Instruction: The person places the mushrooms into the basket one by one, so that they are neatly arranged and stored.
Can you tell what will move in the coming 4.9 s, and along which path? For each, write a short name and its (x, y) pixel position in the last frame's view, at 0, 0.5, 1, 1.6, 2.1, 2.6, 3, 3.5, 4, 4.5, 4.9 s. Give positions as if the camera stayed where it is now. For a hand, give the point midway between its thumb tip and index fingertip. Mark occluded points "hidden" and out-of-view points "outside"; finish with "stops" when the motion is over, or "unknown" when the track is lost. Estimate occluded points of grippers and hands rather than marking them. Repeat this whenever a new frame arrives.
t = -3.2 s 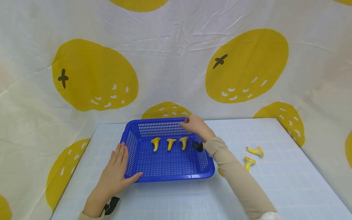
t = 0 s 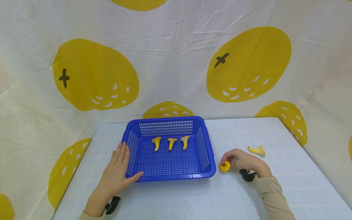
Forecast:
yellow chanterelle mushroom: (225, 166) (226, 160) (227, 155) (223, 147) (211, 141) (195, 137) (182, 133) (166, 134) (156, 142) (156, 152) (156, 160)
right hand: (228, 169) (226, 161) (226, 155) (221, 145) (209, 140) (194, 137) (180, 133) (162, 133) (153, 142) (152, 151) (152, 155)

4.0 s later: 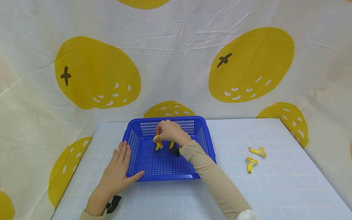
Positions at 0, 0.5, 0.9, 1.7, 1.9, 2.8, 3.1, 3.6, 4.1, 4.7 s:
yellow chanterelle mushroom: (158, 141) (157, 152) (157, 159) stops
right hand: (154, 142) (153, 151) (153, 155) (155, 159) (154, 158) (150, 146) (152, 142) (169, 134) (208, 126) (252, 139)

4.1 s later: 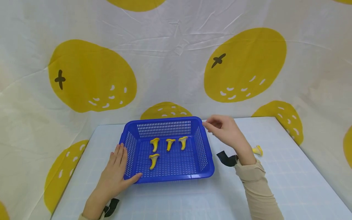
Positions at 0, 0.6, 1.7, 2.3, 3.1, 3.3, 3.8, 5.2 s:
yellow chanterelle mushroom: (247, 162) (247, 162) (247, 162) (246, 162) (239, 150) (236, 145) (224, 138) (189, 127)
right hand: (204, 126) (248, 137) (249, 161) (249, 160) (242, 146) (238, 142) (227, 134) (190, 124)

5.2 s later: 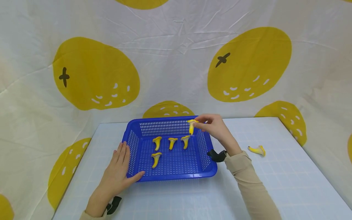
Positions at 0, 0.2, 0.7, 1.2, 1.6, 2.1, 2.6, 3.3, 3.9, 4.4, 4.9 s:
yellow chanterelle mushroom: (192, 126) (186, 126) (176, 131) (171, 139) (171, 146) (172, 155) (172, 158) stops
right hand: (193, 123) (187, 124) (176, 129) (171, 137) (171, 144) (171, 152) (172, 155) (172, 156) (173, 157) (172, 156) (168, 151)

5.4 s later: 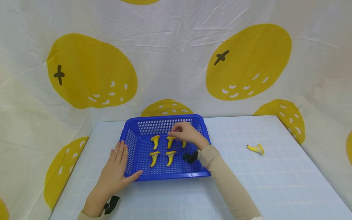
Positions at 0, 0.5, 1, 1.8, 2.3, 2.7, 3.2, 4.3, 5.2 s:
yellow chanterelle mushroom: (256, 149) (256, 149) (256, 149) (256, 149) (256, 149) (256, 149) (256, 150) (256, 141) (244, 130)
right hand: (170, 136) (177, 120) (206, 116) (260, 127) (268, 141) (263, 149) (263, 150) (261, 139) (248, 126)

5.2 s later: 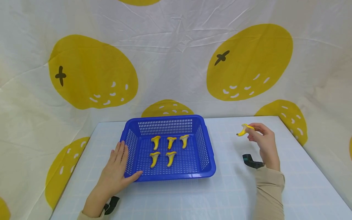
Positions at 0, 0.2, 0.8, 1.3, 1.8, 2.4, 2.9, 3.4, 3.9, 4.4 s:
yellow chanterelle mushroom: (244, 130) (240, 128) (223, 125) (202, 126) (188, 137) (183, 150) (184, 158) stops
right hand: (248, 127) (243, 126) (226, 122) (202, 123) (187, 135) (181, 145) (183, 152) stops

